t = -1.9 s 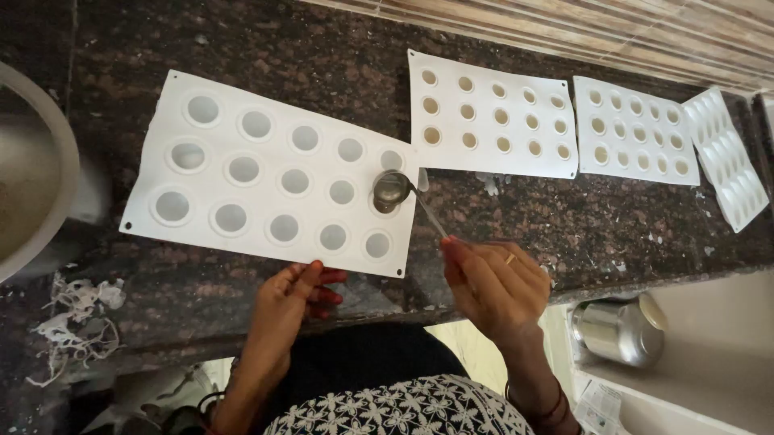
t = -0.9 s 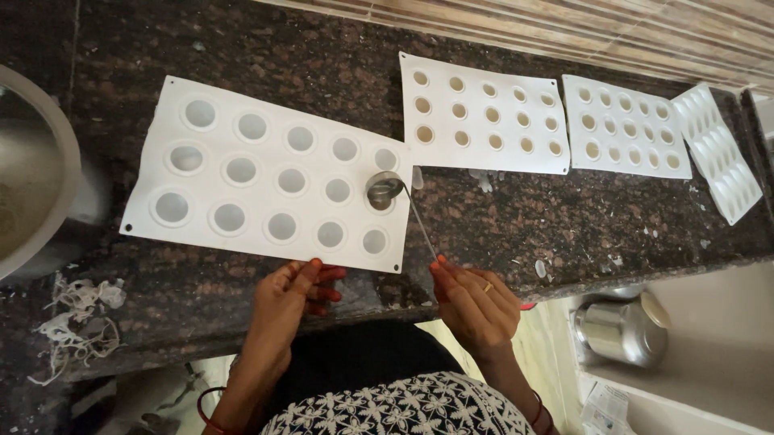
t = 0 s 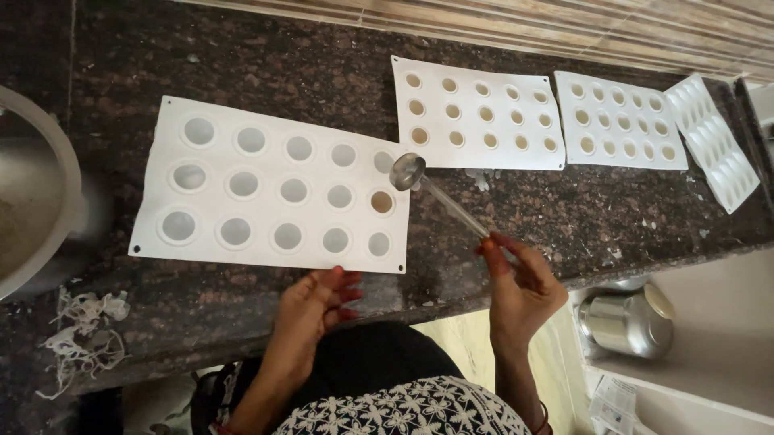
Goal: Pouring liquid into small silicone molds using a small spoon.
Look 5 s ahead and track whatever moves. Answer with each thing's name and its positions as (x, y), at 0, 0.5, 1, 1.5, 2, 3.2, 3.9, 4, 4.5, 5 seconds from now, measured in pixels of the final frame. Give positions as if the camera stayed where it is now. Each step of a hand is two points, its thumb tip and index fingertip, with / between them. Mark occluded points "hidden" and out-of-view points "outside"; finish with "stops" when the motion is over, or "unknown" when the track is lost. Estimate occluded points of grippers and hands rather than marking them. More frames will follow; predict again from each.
small steel ladle spoon: (445, 201) (468, 198) (462, 197) (355, 152) outside (34, 207) (38, 167) (48, 161) (121, 135) (368, 108)
white silicone mold with fifteen round cavities: (288, 191) (289, 189) (291, 191) (355, 190) stops
left hand: (335, 272)/(349, 274) (387, 264)/(398, 269) (393, 259)/(405, 266) (356, 280)/(379, 293) (248, 291)/(281, 287) (252, 282)/(282, 284) (265, 286)/(291, 288) (267, 287)/(293, 289) (270, 287)/(298, 289) (278, 279)/(298, 276)
right hand: (490, 248)/(497, 234) (515, 242)/(523, 231) (512, 242)/(521, 231) (442, 184)/(456, 173) (51, 144)/(31, 121) (69, 206)/(55, 193) (56, 130)/(39, 102) (69, 125)/(50, 99) (144, 90)/(130, 62) (407, 79)/(413, 57)

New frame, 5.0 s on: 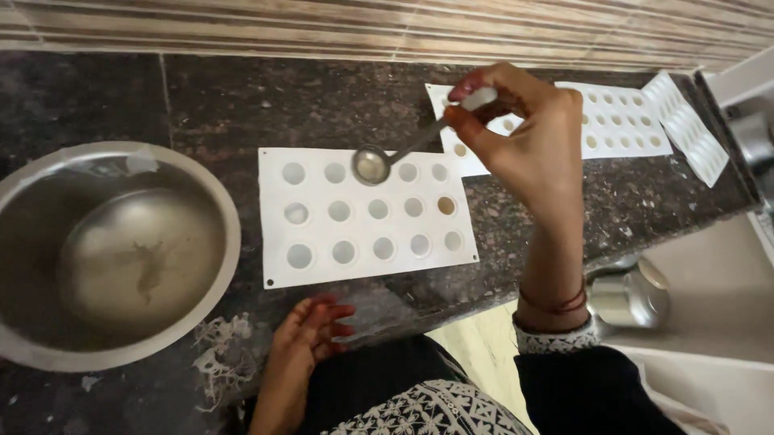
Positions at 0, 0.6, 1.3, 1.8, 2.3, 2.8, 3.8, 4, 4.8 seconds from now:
small steel ladle spoon: (417, 139) (491, 172) (496, 175) (489, 181) (482, 186) (480, 188) (540, 149) (489, 119) (174, 207)
left hand: (320, 306)/(335, 301) (319, 297)/(334, 298) (317, 298)/(334, 300) (317, 299)/(334, 299) (318, 297)/(334, 299) (317, 295)/(334, 299) (318, 298)/(326, 293) (330, 288)/(342, 280) (327, 279)/(337, 270)
right hand: (452, 111)/(459, 92) (528, 163)/(529, 149) (526, 170)/(526, 160) (513, 183)/(514, 171) (511, 194)/(511, 186) (506, 202)/(502, 198) (600, 147)/(610, 133) (568, 100)/(588, 83) (202, 215)/(207, 202)

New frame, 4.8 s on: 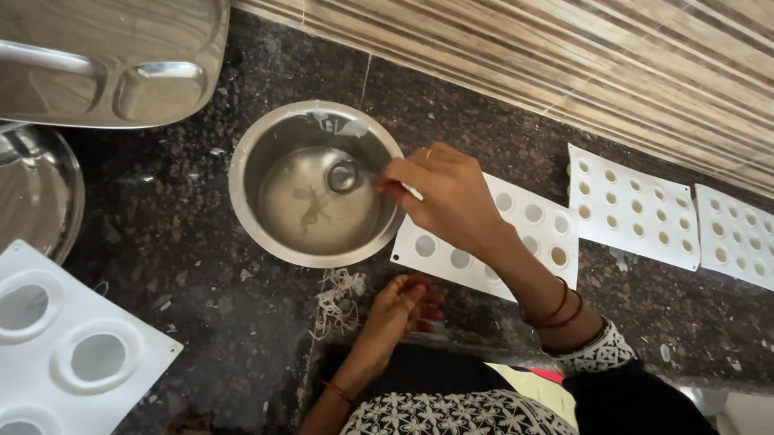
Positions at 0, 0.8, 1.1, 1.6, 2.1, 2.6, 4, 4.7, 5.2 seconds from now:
small steel ladle spoon: (368, 176) (399, 180) (417, 171) (439, 171) (510, 145) (508, 149) (478, 163) (468, 178) (465, 183)
left hand: (419, 285)/(427, 282) (415, 284)/(424, 285) (415, 285)/(424, 284) (403, 277)/(410, 278) (395, 271)/(408, 280) (389, 271)/(401, 282) (396, 279)/(404, 293) stops
right hand: (381, 190)/(393, 182) (424, 164)/(430, 143) (442, 151)/(451, 128) (467, 144)/(476, 113) (555, 114)/(568, 95) (543, 121)/(552, 103) (491, 162)/(502, 141) (475, 196)/(486, 187) (472, 210)/(480, 203)

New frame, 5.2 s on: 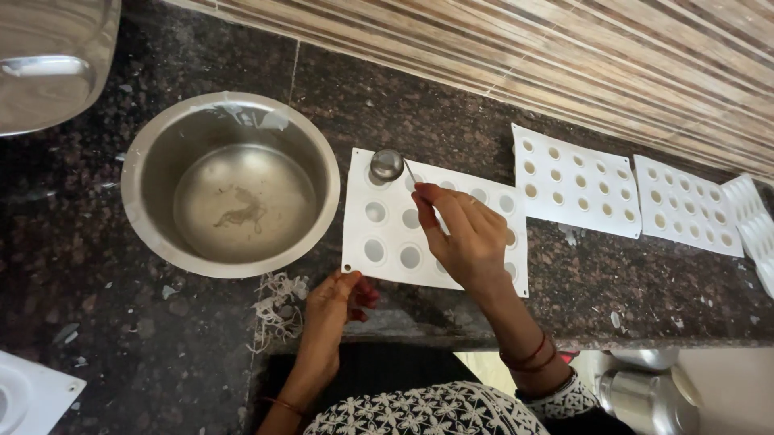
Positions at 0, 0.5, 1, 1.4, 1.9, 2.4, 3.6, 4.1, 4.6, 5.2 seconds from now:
small steel ladle spoon: (408, 170) (407, 178) (406, 189) (411, 190) (424, 119) (281, 171) (363, 121) (450, 105) (428, 132) (416, 141)
right hand: (418, 197)/(424, 189) (419, 217)/(427, 219) (419, 250)/(424, 251) (429, 247)/(433, 243) (489, 150)/(506, 135) (297, 190)/(300, 180) (408, 75)/(411, 49) (494, 71)/(498, 57) (464, 107)/(467, 97) (448, 133)/(453, 122)

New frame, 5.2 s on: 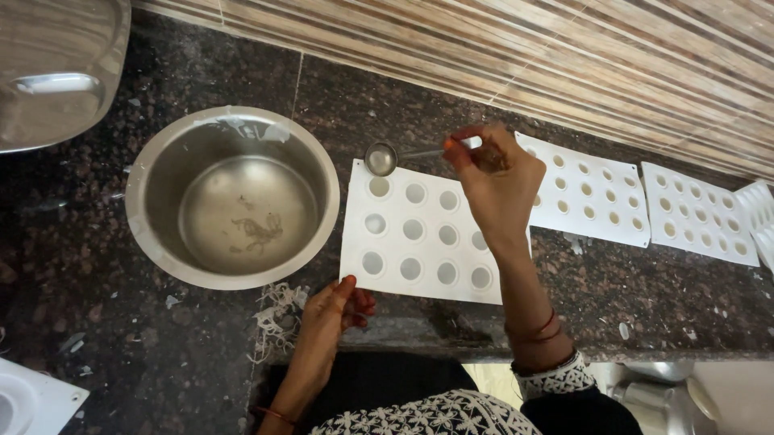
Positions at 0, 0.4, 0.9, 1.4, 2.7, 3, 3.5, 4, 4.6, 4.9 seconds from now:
small steel ladle spoon: (418, 153) (419, 160) (417, 169) (420, 173) (419, 182) (418, 186) (437, 167) (344, 156) (264, 173) (289, 192)
right hand: (450, 145)/(456, 135) (450, 161)/(456, 149) (453, 183)/(460, 171) (455, 200)/(461, 190) (458, 228)/(464, 217) (457, 234)/(462, 222) (488, 212)/(488, 205) (401, 168)/(401, 154) (302, 196)/(297, 188) (314, 205)/(312, 192)

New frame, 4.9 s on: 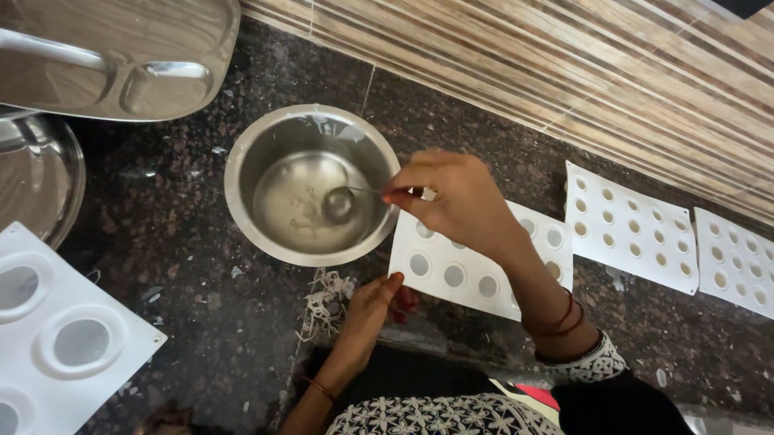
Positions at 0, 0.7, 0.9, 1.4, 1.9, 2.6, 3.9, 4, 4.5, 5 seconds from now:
small steel ladle spoon: (368, 190) (415, 170) (461, 153) (544, 153) (525, 183) (521, 193) (497, 215) (496, 218) (508, 208) (417, 155)
right hand: (388, 204)/(387, 192) (448, 145)/(450, 135) (510, 121)/(513, 107) (604, 142)/(610, 132) (568, 168)/(571, 160) (549, 199)/(556, 191) (496, 272)/(503, 274) (492, 275)/(499, 277) (536, 252)/(542, 247) (476, 183)/(481, 169)

